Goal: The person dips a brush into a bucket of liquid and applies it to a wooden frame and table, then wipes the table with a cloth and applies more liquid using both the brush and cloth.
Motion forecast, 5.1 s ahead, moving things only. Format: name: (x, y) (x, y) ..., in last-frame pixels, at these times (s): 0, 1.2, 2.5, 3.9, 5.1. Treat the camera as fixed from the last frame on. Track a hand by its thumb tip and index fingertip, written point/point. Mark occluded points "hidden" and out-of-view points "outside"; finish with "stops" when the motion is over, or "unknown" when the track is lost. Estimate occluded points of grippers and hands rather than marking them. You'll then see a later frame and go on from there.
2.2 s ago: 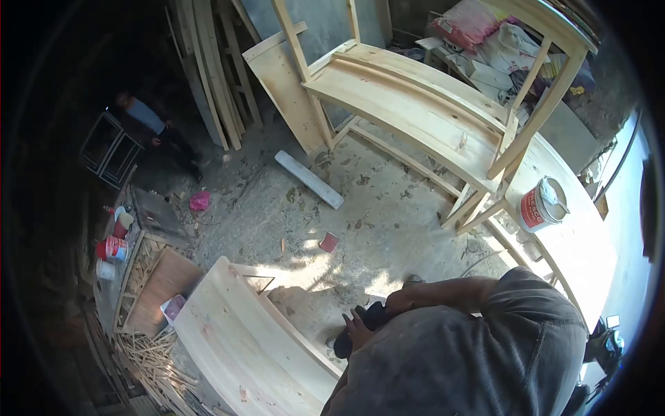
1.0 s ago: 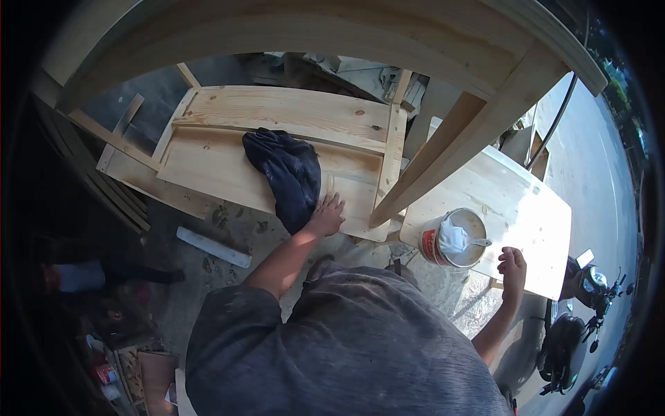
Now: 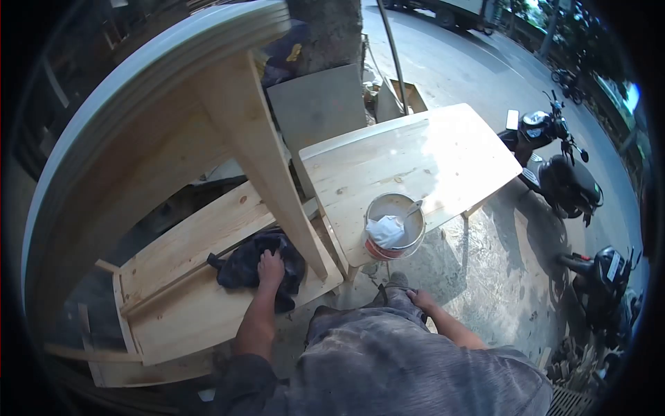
dark navy cloth: (258, 266) (218, 290) stops
white bucket with red label and wire handle: (394, 227) (394, 227) (386, 285) outside outside
wooden-handled brush with white cloth-wrapped head: (393, 226) (393, 224) (363, 281) outside outside
left hand: (282, 260)/(278, 253) (353, 296)/(334, 298) (392, 315)/(393, 316) outside outside
right hand: (407, 291)/(412, 296) (418, 189)/(413, 181) (381, 284)/(374, 286) outside outside

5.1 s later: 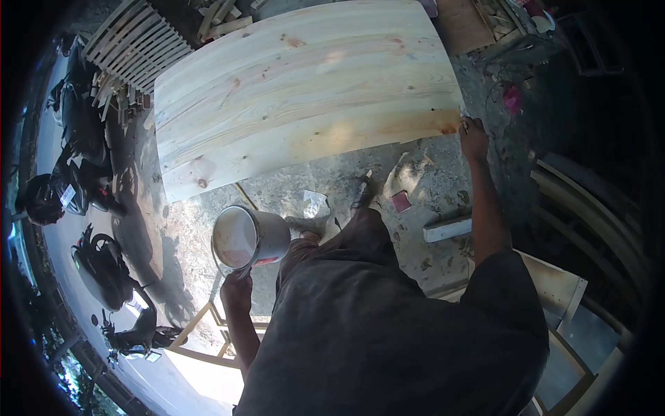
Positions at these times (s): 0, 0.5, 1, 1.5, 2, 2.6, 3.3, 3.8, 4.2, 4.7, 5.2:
white bucket with red label and wire handle: (249, 237) (196, 271) (174, 273) (179, 274) (172, 272) (156, 267) (144, 282) (207, 321) (267, 335) (302, 326) (330, 317)
wooden-handled brush with white cloth-wrapped head: (463, 120) (174, 194) (332, 149) (141, 204) (262, 179) (167, 241) (172, 214) (153, 225) (256, 190) (424, 147) (489, 129)
left hand: (235, 274)/(240, 268) (191, 299)/(196, 294) (173, 296)/(176, 292) (181, 297)/(185, 293) (177, 291)/(183, 287) (171, 271)/(177, 270) (163, 289)/(166, 283) (226, 333)/(226, 328) (280, 347)/(281, 342) (310, 348)/(312, 342) (336, 340)/(338, 335)
right hand: (462, 125)/(463, 119) (168, 208)/(166, 203) (332, 156)/(334, 151) (141, 206)/(143, 202) (262, 175)/(264, 171) (164, 239)/(165, 233) (165, 209)/(167, 204) (167, 237)/(168, 234) (285, 204)/(286, 198) (446, 168)/(444, 163) (495, 153)/(493, 149)

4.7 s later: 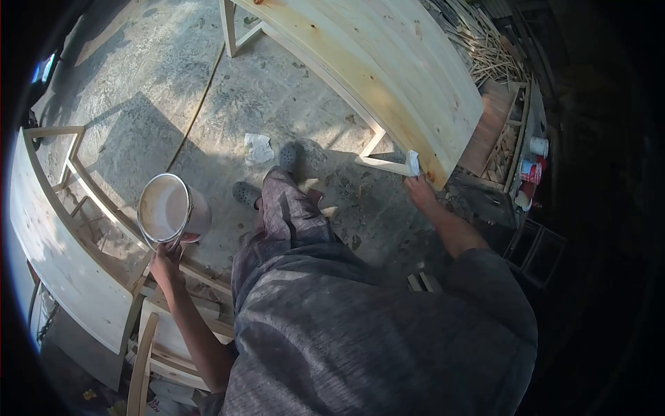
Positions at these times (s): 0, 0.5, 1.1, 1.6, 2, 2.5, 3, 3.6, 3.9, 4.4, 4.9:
white bucket with red label and wire handle: (173, 210) (213, 226) (250, 219) (252, 174) (258, 149) (216, 136) (121, 110) outside hidden hidden hidden
wooden-handled brush with white cloth-wrapped head: (415, 166) (451, 204) (450, 194) (460, 210) (440, 170) (441, 175) (295, 16) outside hidden outside outside
left hand: (161, 245)/(166, 240) (200, 258)/(205, 254) (231, 248)/(234, 243) (224, 193)/(229, 190) (223, 171)/(226, 167) (185, 177)/(191, 173) (104, 151)/(112, 150) unknown
right hand: (415, 194)/(415, 190) (441, 221)/(441, 218) (451, 195)/(449, 197) (452, 220)/(455, 219) (431, 188)/(438, 186) (430, 177)/(433, 176) (287, 15)/(294, 14) outside unknown

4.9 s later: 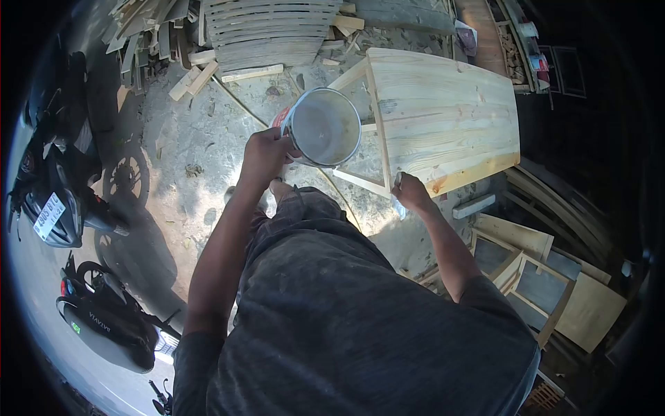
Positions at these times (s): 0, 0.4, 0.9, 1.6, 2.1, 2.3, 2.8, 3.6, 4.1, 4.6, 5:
white bucket with red label and wire handle: (319, 128) (218, 139) (170, 167) (241, 56) outside outside outside outside outside outside outside
wooden-handled brush with white cloth-wrapped head: (399, 200) (356, 78) (368, 83) (358, 64) (418, 42) (416, 34) (405, 49) (424, 27) (497, 58) (457, 40) (493, 62)
left hand: (289, 142)/(293, 142) (197, 165)/(201, 160) (151, 195)/(152, 190) (209, 63)/(213, 66) outside outside outside outside outside outside outside
right hand: (395, 187)/(399, 182) (361, 81)/(361, 77) (370, 111)/(368, 107) (364, 69)/(365, 69) (416, 27)/(417, 29) (409, 34)/(408, 36) (410, 42)/(411, 46) (424, 26)/(423, 30) (495, 56)/(493, 57) (458, 41)/(458, 44) (491, 59)/(490, 60)

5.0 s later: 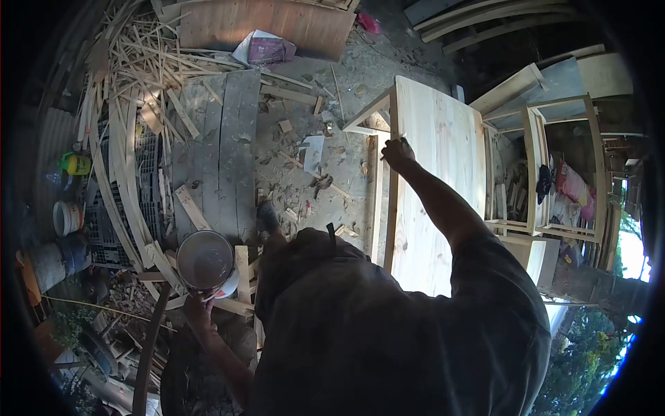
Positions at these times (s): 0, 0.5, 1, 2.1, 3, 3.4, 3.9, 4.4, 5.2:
white bucket with red label and wire handle: (207, 263) (210, 184) (270, 87) outside (420, 2) (453, 18) (478, 38) (505, 61) (531, 105)
wooden-handled brush with white cloth-wrapped head: (392, 152) (394, 144) (388, 96) (384, 54) (444, 88) (488, 99) (462, 97) (472, 93) (537, 123)
left hand: (200, 292)/(202, 288) (194, 215)/(200, 216) (255, 102)/(252, 104) outside outside (448, 2)/(443, 5) (474, 23)/(471, 26) (502, 49)/(501, 52) (532, 93)/(529, 97)
right hand: (387, 156)/(387, 155) (387, 130)/(386, 127) (385, 109)/(387, 110) (391, 58)/(392, 61) (449, 87)/(450, 92) (476, 89)/(476, 91) (457, 88)/(455, 89) (465, 78)/(464, 81) (540, 126)/(537, 129)

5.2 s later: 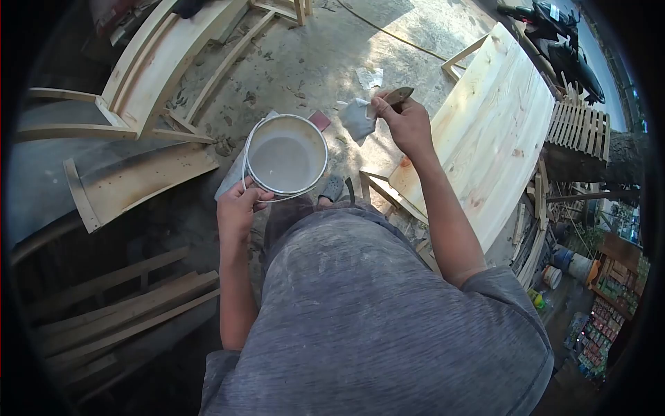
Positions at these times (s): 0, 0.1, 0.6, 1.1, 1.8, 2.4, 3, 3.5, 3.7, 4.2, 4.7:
white bucket with red label and wire handle: (285, 156) (310, 135) (414, 58) (488, 47) (508, 35) (517, 26) outside outside (503, 2) (506, 2) (526, 11)
wooden-handled brush with white cloth-wrapped head: (367, 113) (367, 116) (425, 56) (484, 98) (432, 210) (460, 162) (519, 47) (501, 69) (486, 103) (519, 31) (482, 105)
left hand: (256, 190)/(260, 178) (276, 165)/(281, 153) (385, 45)/(389, 50) (474, 20)/(474, 26) (511, 11)/(509, 14) (518, 1)/(516, 5) outside outside outside outside outside
right hand: (376, 101)/(377, 101) (377, 107)/(379, 106) (431, 52)/(433, 55) (495, 119)/(490, 118) (433, 204)/(431, 209) (460, 170)/(456, 173) (518, 36)/(519, 39) (502, 71)/(501, 72) (482, 96)/(483, 100) (519, 33)/(519, 35) (482, 101)/(480, 104)

